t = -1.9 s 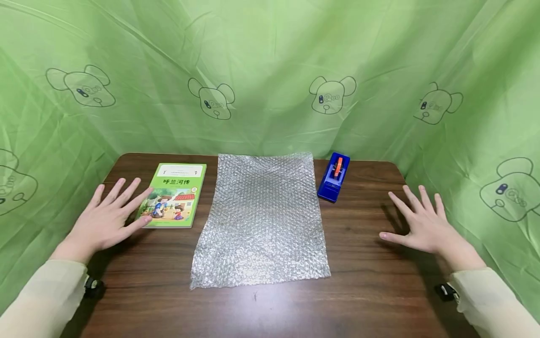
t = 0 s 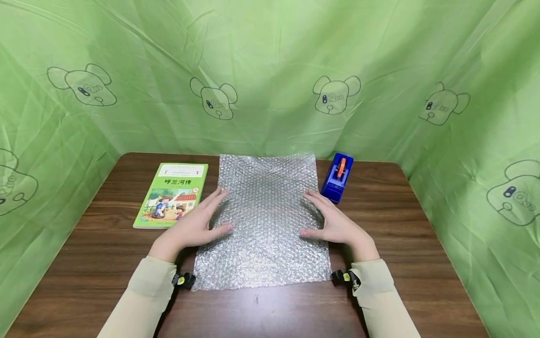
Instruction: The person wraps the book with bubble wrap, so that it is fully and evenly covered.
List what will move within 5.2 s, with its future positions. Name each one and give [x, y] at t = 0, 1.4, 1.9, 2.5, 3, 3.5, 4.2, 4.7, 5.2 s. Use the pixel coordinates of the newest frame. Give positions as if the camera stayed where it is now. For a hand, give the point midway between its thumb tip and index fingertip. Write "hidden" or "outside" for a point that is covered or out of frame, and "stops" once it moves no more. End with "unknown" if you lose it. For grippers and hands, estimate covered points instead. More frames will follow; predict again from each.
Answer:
left hand: [226, 209] [229, 222] [223, 216] [218, 217] [224, 214] [231, 222] stops
right hand: [302, 215] [293, 231] [287, 230] [285, 229] [279, 230] [280, 229] [285, 226] stops

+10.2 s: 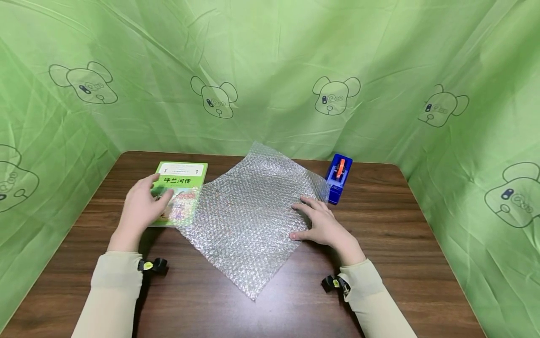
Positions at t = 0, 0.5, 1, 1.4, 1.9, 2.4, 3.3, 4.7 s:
green illustrated book: [173, 193] [173, 193] [173, 193] [171, 194] [172, 193] [169, 193] [142, 175] [221, 177]
left hand: [161, 182] [149, 189] [153, 195] [152, 195] [151, 193] [149, 191] [112, 176] [193, 172]

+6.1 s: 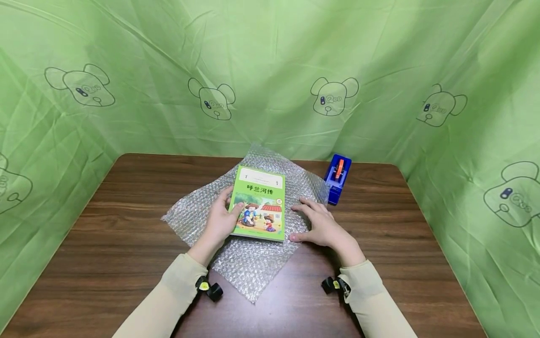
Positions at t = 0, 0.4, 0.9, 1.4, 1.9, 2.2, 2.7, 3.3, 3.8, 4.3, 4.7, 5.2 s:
left hand: [237, 195] [236, 196] [236, 199] [234, 200] [234, 202] stops

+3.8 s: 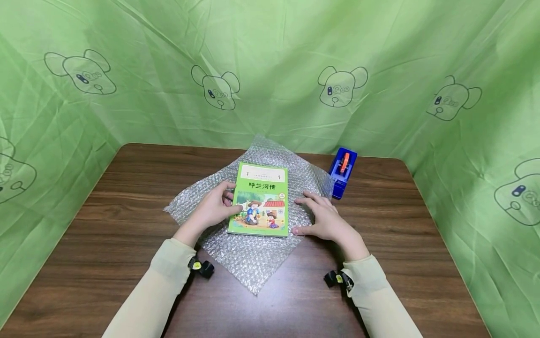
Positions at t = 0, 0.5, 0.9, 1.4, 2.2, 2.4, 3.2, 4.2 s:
left hand: [237, 197] [236, 197] [236, 198] [237, 199] [240, 199] [240, 198] [240, 199] [234, 234]

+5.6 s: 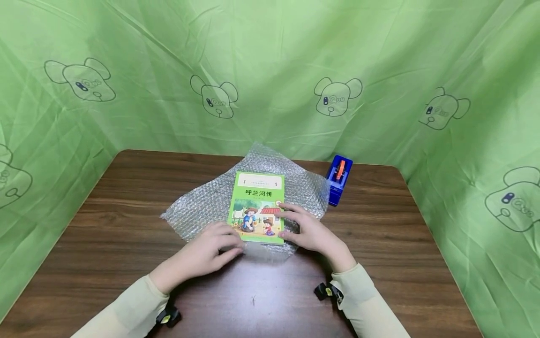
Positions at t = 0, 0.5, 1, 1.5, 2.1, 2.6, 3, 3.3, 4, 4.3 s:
left hand: [241, 252] [240, 229] [242, 223] [248, 219] stops

